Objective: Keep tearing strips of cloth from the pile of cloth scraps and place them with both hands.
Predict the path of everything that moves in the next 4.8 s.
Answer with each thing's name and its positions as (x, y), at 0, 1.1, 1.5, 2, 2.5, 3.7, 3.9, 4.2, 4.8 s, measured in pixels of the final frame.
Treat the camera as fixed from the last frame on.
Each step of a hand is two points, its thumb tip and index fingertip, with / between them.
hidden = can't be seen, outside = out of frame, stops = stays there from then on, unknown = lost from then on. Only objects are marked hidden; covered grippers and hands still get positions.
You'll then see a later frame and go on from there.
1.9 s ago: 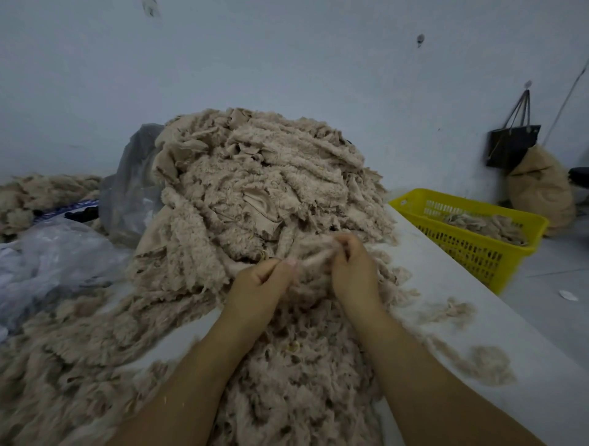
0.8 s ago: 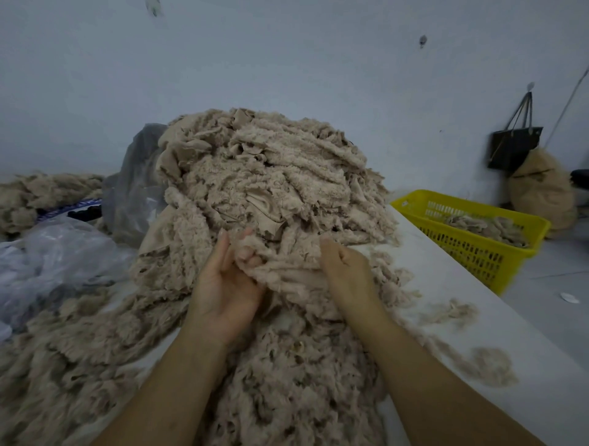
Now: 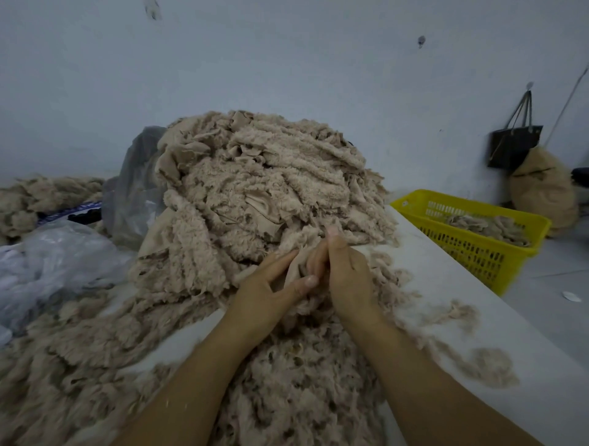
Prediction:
beige cloth scrap: (306, 267) (258, 255) (217, 258) (261, 254) (286, 261) (238, 245) (268, 245) (388, 215) hidden
left hand: (318, 278)/(306, 241) (248, 251)/(276, 242) (204, 249)/(207, 245) (282, 256)/(281, 233) (284, 261)/(295, 255) (241, 244)/(243, 225) (281, 253)/(282, 236) (273, 257)/(277, 237) (278, 263)/(278, 265)
right hand: (330, 227)/(315, 276) (272, 261)/(285, 280) (361, 229)/(366, 255) (270, 261)/(262, 250) (312, 237)/(329, 268) (316, 237)/(305, 265) (288, 252)/(278, 266) (381, 214)/(371, 213) (299, 256)/(296, 262)

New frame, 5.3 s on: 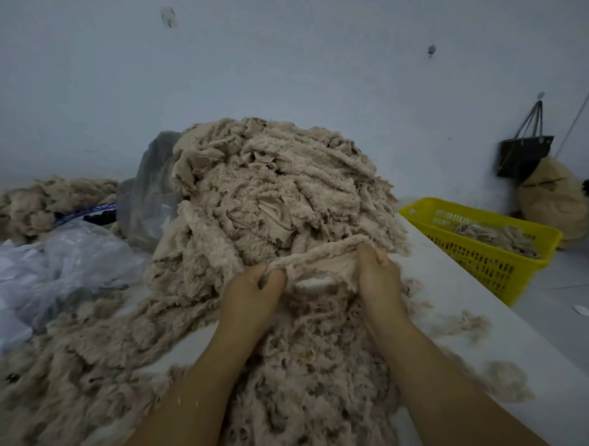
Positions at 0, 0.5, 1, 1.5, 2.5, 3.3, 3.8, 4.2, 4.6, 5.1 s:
beige cloth scrap: (320, 262) (301, 271) (273, 288) (296, 265) (275, 264) (337, 264) (331, 275) (354, 274) (326, 288) (325, 296)
left hand: (274, 268)/(261, 288) (278, 263)/(296, 281) (251, 259)/(279, 269) (297, 256)/(305, 267) (260, 248)/(278, 262) (242, 275)/(246, 282) (203, 275)/(197, 273) (309, 305)/(317, 253) (309, 270)/(304, 294) (323, 283)/(321, 288)
right hand: (362, 242)/(350, 262) (335, 251)/(328, 270) (270, 282)/(268, 268) (318, 245)/(299, 268) (343, 243)/(347, 244) (423, 233)/(413, 235) (445, 244)/(435, 243) (392, 224)/(373, 238) (325, 239)/(324, 273) (328, 236)/(327, 274)

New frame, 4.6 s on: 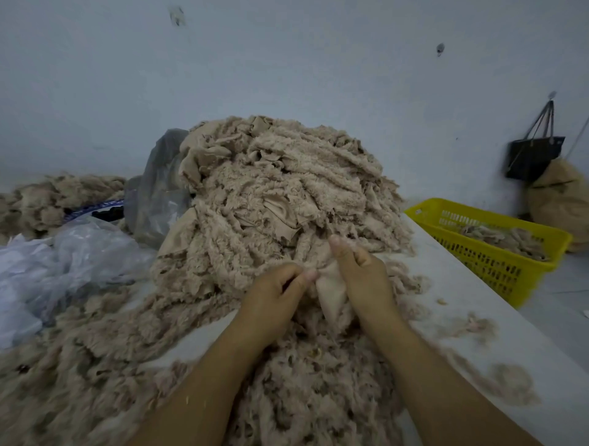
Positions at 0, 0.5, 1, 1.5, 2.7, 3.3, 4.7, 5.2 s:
beige cloth scrap: (331, 287) (330, 294) (347, 272) (303, 267) (302, 279) (296, 277) (308, 273) (336, 265)
left hand: (314, 268)/(309, 293) (328, 282)/(326, 287) (271, 270)/(253, 286) (301, 265)/(311, 288) (291, 261)/(278, 290) (266, 248)/(263, 280) (257, 232)/(269, 235) (324, 276)/(324, 273)
right hand: (330, 238)/(329, 271) (334, 235)/(332, 273) (416, 224)/(399, 255) (294, 263)/(286, 269) (304, 257)/(303, 279) (312, 253)/(316, 283) (356, 240)/(361, 261) (347, 229)/(343, 228)

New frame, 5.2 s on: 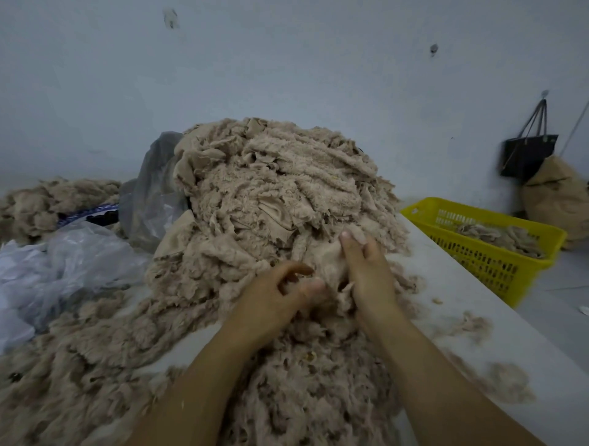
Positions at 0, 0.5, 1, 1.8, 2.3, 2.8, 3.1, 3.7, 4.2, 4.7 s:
beige cloth scrap: (331, 267) (287, 268) (294, 261) (282, 264) (288, 279) (446, 226) hidden hidden hidden hidden
beige cloth scrap: hidden hidden hidden hidden hidden hidden (282, 279) (299, 271) (311, 285) (297, 297)
left hand: (319, 278)/(319, 275) (235, 237)/(246, 246) (252, 245)/(254, 247) (251, 248)/(265, 267) (268, 244)/(279, 255) (237, 232)/(274, 243) (242, 236)/(282, 230) (277, 253)/(284, 277) (271, 247)/(280, 276) (281, 247)/(292, 273)
right hand: (342, 230)/(338, 229) (323, 246)/(323, 257) (334, 237)/(329, 248) (343, 226)/(335, 226) (306, 249)/(300, 247) (456, 232)/(412, 227) (265, 289)/(271, 290) (310, 253)/(316, 277) (358, 236)/(358, 273) (397, 239)/(375, 265)

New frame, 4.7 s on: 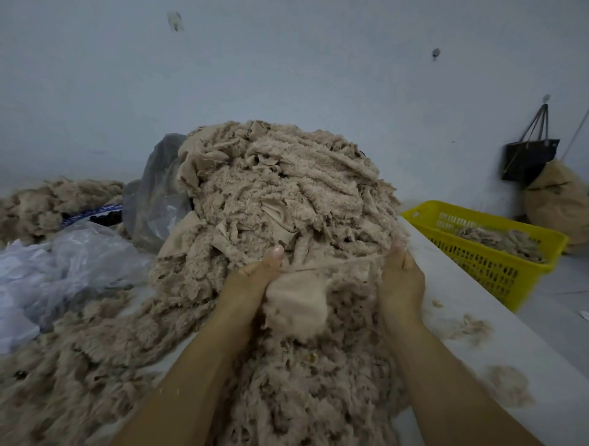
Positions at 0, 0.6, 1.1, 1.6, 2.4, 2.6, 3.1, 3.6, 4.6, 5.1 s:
beige cloth scrap: (299, 299) (292, 285) (247, 273) (264, 277) (281, 276) (308, 264) (346, 280) (354, 275) (492, 243) hidden
left hand: (284, 249)/(294, 275) (268, 245)/(285, 248) (194, 245)/(218, 248) (222, 239)/(245, 247) (258, 239)/(280, 246) (316, 274)/(307, 292) (192, 258)/(203, 270) (333, 295)/(335, 285) (237, 249)/(224, 249) (294, 262)/(299, 267)
right hand: (398, 242)/(376, 268) (315, 250)/(305, 276) (341, 233)/(337, 271) (284, 267)/(295, 290) (286, 266)/(288, 286) (316, 246)/(306, 266) (412, 232)/(399, 232) (401, 232)/(393, 229) (442, 234)/(409, 235) (291, 264)/(289, 271)

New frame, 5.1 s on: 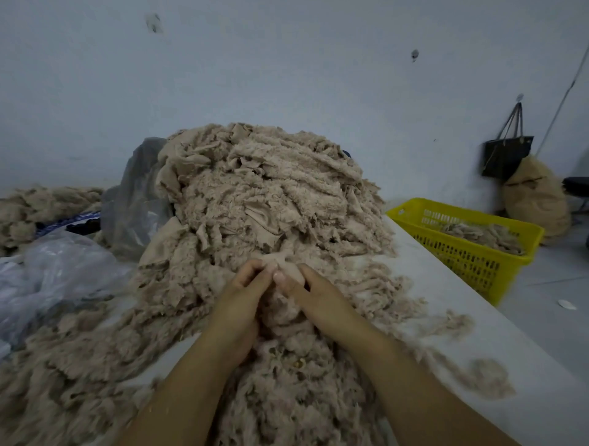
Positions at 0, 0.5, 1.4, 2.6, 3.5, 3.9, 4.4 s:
beige cloth scrap: (281, 285) (268, 263) (214, 282) (248, 270) (276, 272) (276, 281) (288, 281)
left hand: (278, 265)/(282, 270) (213, 257)/(227, 248) (197, 275)/(190, 268) (225, 250)/(241, 251) (305, 279)/(299, 312) (236, 250)/(248, 246) (285, 277)/(283, 291)
right hand: (274, 267)/(273, 275) (319, 241)/(325, 262) (341, 238)/(347, 259) (335, 238)/(332, 239) (291, 263)/(293, 286) (301, 280)/(312, 295) (288, 256)/(292, 269)

